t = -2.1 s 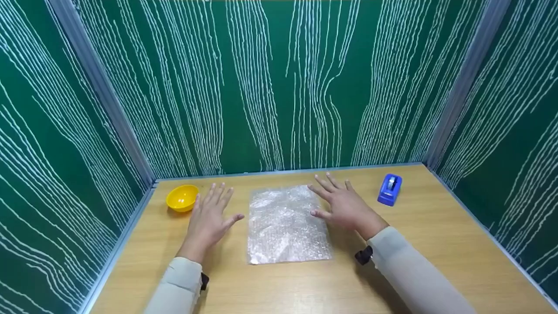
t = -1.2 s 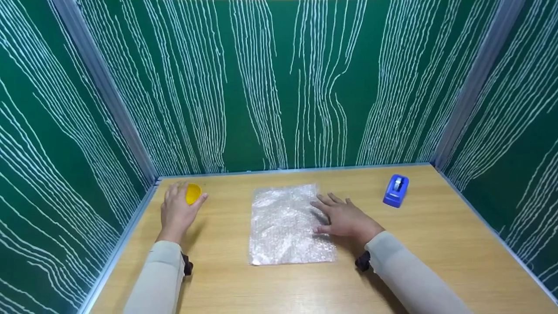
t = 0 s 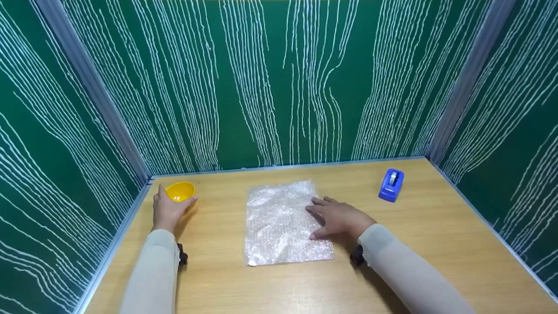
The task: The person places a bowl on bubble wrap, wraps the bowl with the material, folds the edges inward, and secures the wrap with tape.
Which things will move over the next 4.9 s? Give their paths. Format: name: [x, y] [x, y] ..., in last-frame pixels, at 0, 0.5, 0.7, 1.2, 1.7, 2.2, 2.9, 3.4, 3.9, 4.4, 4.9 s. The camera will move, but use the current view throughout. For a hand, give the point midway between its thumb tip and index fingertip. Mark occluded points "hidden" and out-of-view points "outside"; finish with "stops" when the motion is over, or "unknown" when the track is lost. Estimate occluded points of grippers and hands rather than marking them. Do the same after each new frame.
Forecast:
yellow plastic bowl: [180, 194] [180, 194] [180, 194] [186, 192] [213, 189] [239, 193] [266, 202] [278, 210] [282, 214] stops
left hand: [189, 189] [186, 194] [188, 195] [197, 193] [224, 189] [250, 192] [277, 200] [288, 206] [291, 210] [292, 208] [295, 212]

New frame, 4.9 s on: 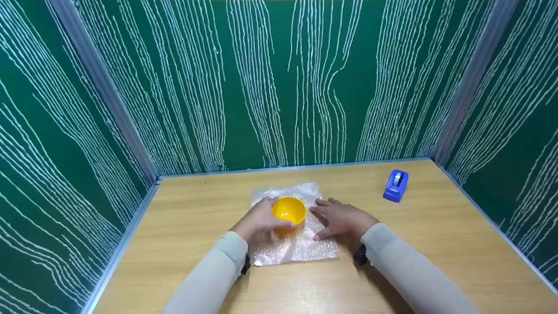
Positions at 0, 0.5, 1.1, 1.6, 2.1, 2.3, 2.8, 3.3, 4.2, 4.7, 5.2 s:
left hand: [300, 212] [299, 214] [298, 213] [297, 212] [297, 213] [297, 213] [297, 212] [298, 212] [295, 196] [295, 200] [294, 202]

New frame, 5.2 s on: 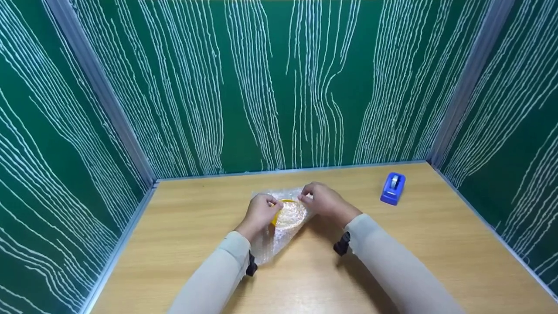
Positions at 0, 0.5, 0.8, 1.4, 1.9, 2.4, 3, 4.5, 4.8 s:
left hand: [292, 205] [292, 206] [291, 206] [291, 207] [291, 207] [292, 208] [294, 207] [294, 206] [281, 200]
right hand: [311, 196] [324, 190] [323, 191] [326, 197] [327, 195] [325, 187] [317, 179] [307, 218] [308, 220]

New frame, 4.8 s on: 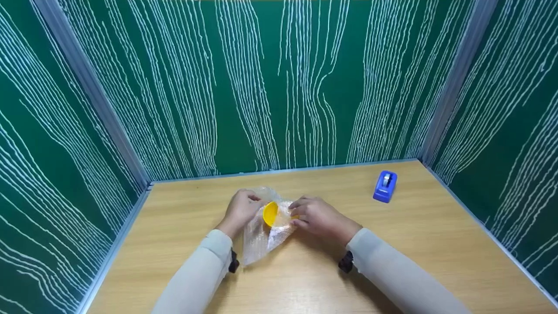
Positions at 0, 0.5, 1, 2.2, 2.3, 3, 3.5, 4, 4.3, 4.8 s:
left hand: [274, 200] [250, 195] [251, 198] [259, 195] [261, 195] [282, 200] [292, 207] [295, 214] [295, 215] [284, 217]

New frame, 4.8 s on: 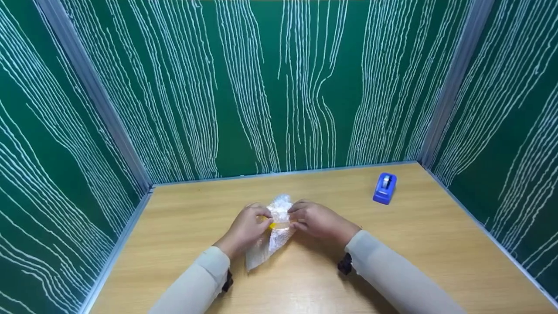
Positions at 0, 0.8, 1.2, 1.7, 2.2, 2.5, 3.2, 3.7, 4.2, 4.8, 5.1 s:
left hand: [285, 218] [260, 248] [262, 258] [264, 260] [266, 255] [263, 249] [268, 229] [280, 216] [286, 208] [284, 211] [282, 211]

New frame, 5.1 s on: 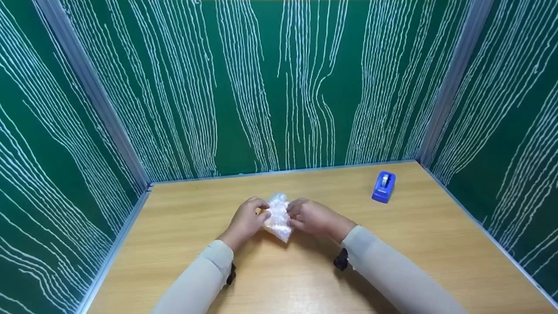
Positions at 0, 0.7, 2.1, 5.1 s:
left hand: [282, 209] [295, 221] stops
right hand: [298, 219] [298, 217] [366, 176] unknown

